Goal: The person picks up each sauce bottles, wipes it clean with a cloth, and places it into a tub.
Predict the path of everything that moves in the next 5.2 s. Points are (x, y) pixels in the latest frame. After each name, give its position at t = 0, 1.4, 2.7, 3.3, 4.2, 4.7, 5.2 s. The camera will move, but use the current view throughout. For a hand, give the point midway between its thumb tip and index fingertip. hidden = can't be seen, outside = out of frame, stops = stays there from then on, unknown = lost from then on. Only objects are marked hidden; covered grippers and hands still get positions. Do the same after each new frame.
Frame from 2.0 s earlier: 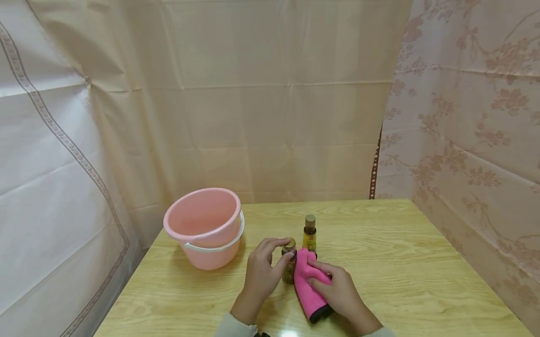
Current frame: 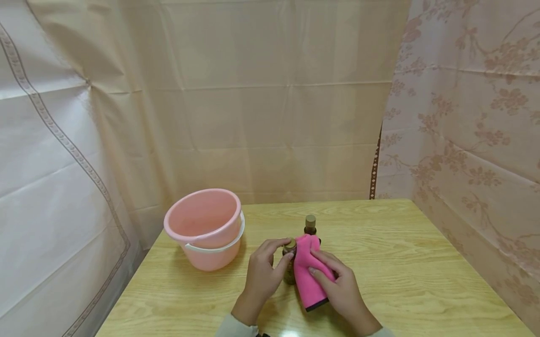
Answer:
pink cleaning cloth: (310, 272) (310, 285) (310, 278) (309, 276) (310, 285) stops
right hand: (312, 259) (308, 269) stops

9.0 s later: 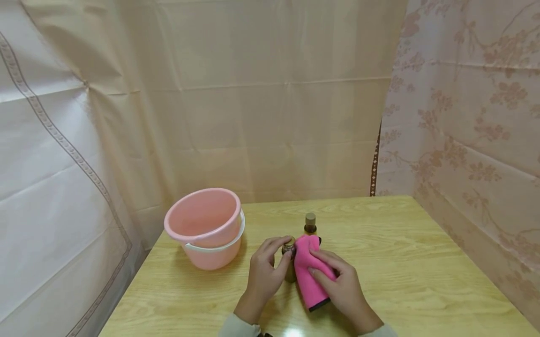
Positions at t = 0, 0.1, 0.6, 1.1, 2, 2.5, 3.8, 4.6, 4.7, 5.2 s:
pink cleaning cloth: (310, 272) (310, 273) (310, 281) stops
right hand: (311, 260) (311, 260) (308, 265) stops

